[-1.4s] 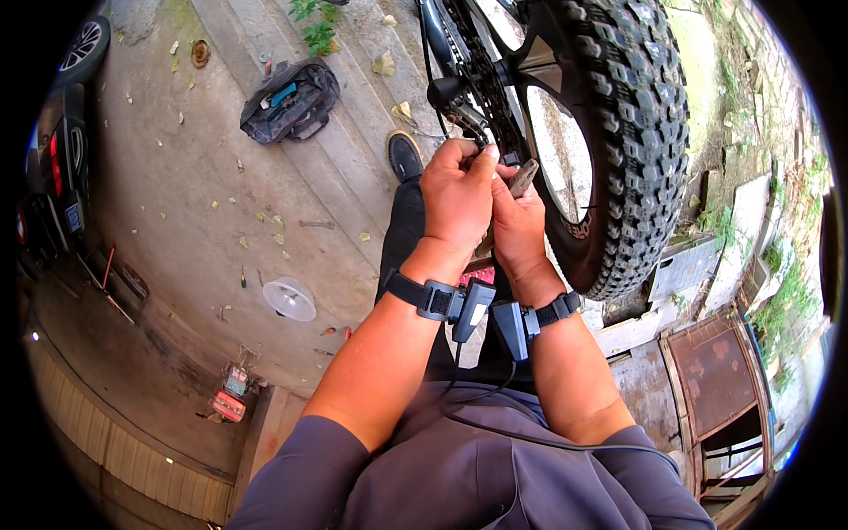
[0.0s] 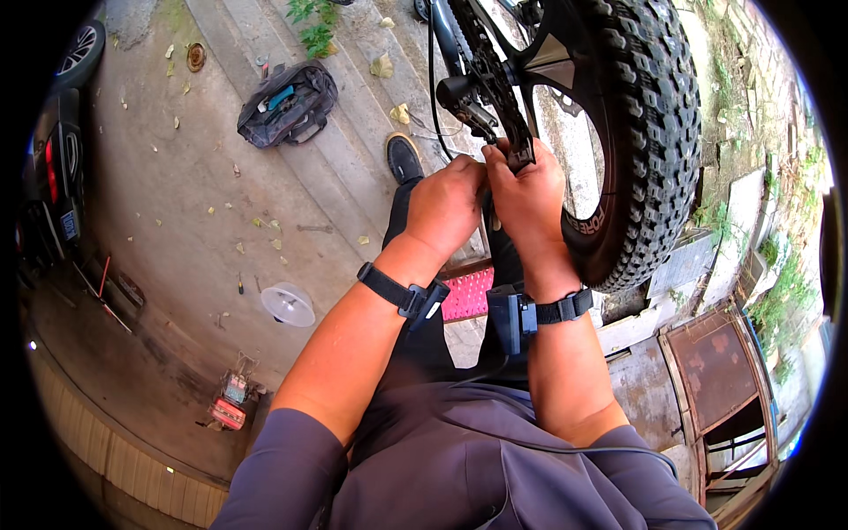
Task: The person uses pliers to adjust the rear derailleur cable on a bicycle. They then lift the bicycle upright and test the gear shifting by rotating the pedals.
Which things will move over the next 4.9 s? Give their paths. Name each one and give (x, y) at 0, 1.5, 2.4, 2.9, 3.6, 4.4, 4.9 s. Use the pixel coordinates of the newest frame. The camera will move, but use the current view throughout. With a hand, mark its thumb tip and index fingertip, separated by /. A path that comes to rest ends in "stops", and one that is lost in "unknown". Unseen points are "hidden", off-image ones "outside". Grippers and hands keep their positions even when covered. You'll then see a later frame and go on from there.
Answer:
black and blue bicycle: (510, 73) (512, 74) (513, 75) (523, 73) (523, 67) (524, 71) outside
red-handled pliers: (496, 199) (493, 200) (500, 203) (533, 190) (530, 186) (520, 182) (503, 233)
left hand: (477, 183)/(479, 179) (476, 186)/(479, 183) (480, 178)/(485, 165) (489, 172)/(493, 146) (482, 172)/(487, 152) (475, 190)/(478, 180) (416, 211)/(416, 200)
right hand: (487, 153)/(500, 154) (487, 150)/(502, 157) (493, 154)/(500, 153) (508, 160)/(514, 139) (509, 155)/(512, 143) (498, 146)/(507, 147) (483, 217)/(496, 202)

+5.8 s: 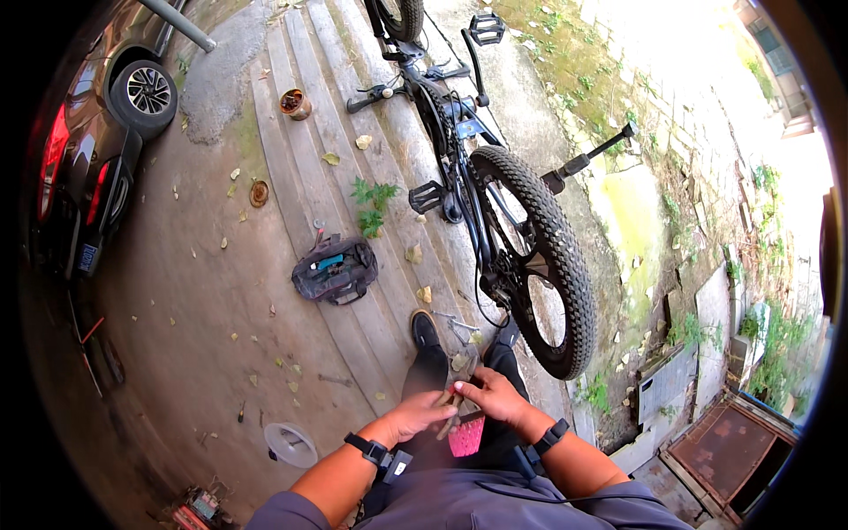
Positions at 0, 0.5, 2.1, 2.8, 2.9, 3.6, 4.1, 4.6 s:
red-handled pliers: (454, 394) (405, 357) (395, 329) stops
left hand: (454, 407)/(460, 403) (408, 370)/(407, 369) (393, 382)/(391, 380) (461, 353)/(452, 354) (461, 347)/(453, 348) (484, 323)/(492, 320) (519, 292)/(505, 300) (579, 203)/(576, 220)
right hand: (458, 385)/(463, 377) (476, 401)/(479, 395) (599, 387)/(592, 385) (695, 379)/(688, 381) (702, 365)/(695, 367) (720, 193)/(711, 197) (675, 103)/(668, 109) (607, 12)/(601, 21)

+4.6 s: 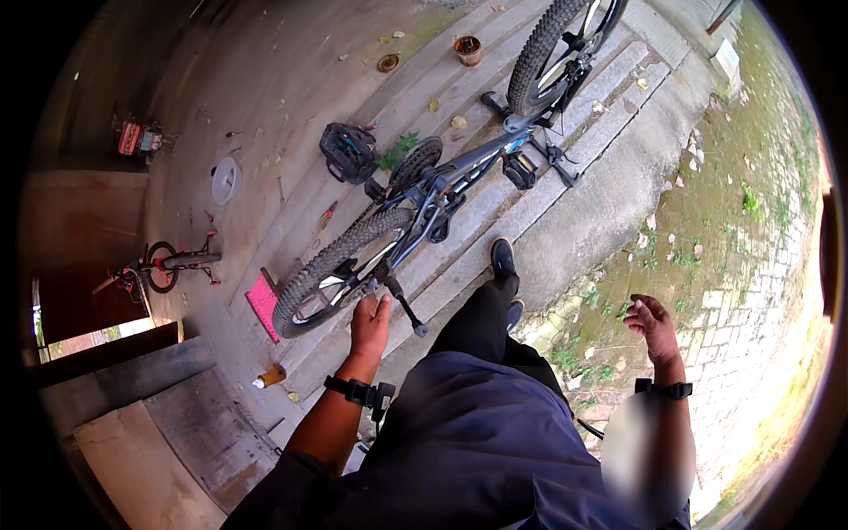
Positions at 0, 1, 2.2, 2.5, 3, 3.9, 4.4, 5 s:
black and blue bicycle: (444, 179) (456, 183) (461, 200) (471, 207) (475, 218) (493, 211) (497, 220) (502, 243)
left hand: (387, 299)/(382, 303) (417, 313)/(422, 317) (437, 339)/(440, 340) (442, 353)/(440, 357) (387, 252)/(394, 253) (444, 237)/(432, 247) (447, 245)/(437, 255) (450, 253)/(437, 263)
right hand: (638, 301)/(633, 298) (509, 184)/(515, 179) (531, 211)/(539, 205) (541, 235)/(549, 231) (546, 258)/(555, 255) (548, 278)/(556, 274) (479, 184)/(488, 187) (510, 172)/(516, 179)

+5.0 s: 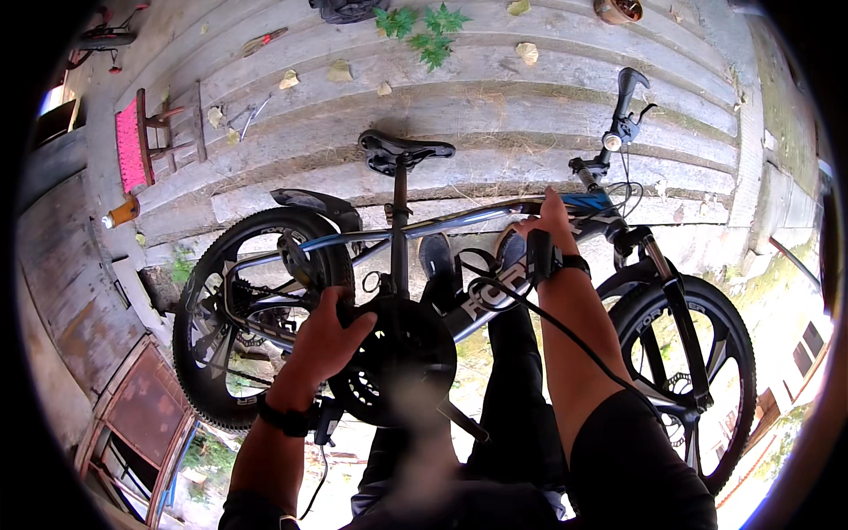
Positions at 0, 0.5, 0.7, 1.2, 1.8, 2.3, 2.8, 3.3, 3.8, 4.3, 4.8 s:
black and blue bicycle: (450, 272) (450, 284) (464, 282) (479, 143) (509, 80) (523, 136) (532, 131) (511, 94) (523, 86) (502, 81) (505, 79)
left hand: (370, 318)/(345, 294) (370, 330)/(347, 311) (378, 340)/(358, 323) (371, 269)/(351, 262) (439, 206)/(410, 166) (187, 351)/(216, 297) (77, 314)/(78, 244) unknown
right hand: (537, 186)/(534, 194) (518, 209)/(534, 204) (536, 217)/(559, 199) (746, 132)/(741, 137) (754, 94)/(746, 95) (752, 165)/(746, 168) (760, 149)/(747, 146) (745, 105)/(729, 76) (773, 98)/(750, 84) (772, 93)/(752, 76) (773, 90)/(753, 70)

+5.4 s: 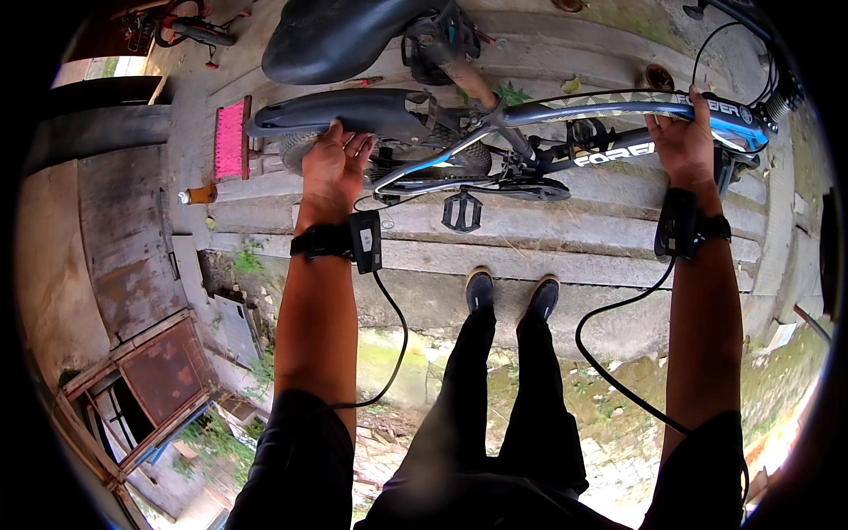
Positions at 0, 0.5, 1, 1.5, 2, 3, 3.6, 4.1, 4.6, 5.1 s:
left hand: (336, 118)/(344, 123) (345, 114)/(347, 116) (360, 182)/(368, 182) (409, 280)/(412, 281) (429, 327)/(432, 327) (440, 369)/(444, 368) (449, 375)/(455, 382) stops
right hand: (692, 89)/(677, 83) (693, 91)/(678, 85) (692, 87)/(676, 82) (690, 150)/(667, 150) (742, 271)/(736, 265) unknown

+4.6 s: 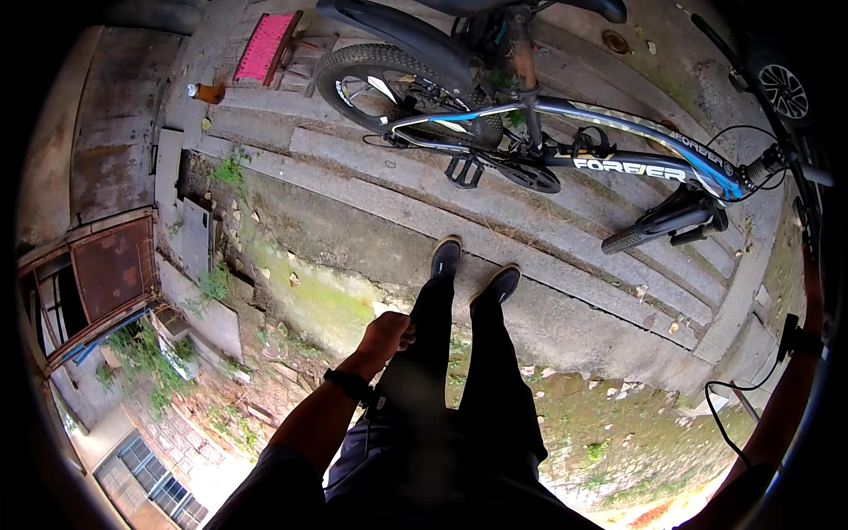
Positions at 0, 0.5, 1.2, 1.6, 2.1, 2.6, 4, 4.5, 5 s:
black and blue bicycle: (559, 136) (558, 136) (562, 135) (554, 143) (542, 141) (543, 139) (558, 175) (560, 172) (570, 167)
left hand: (404, 315)/(409, 323) (403, 317)/(408, 325) outside outside outside outside (356, 10)/(374, 27) (381, 6)/(393, 23) (402, 3)/(415, 24)

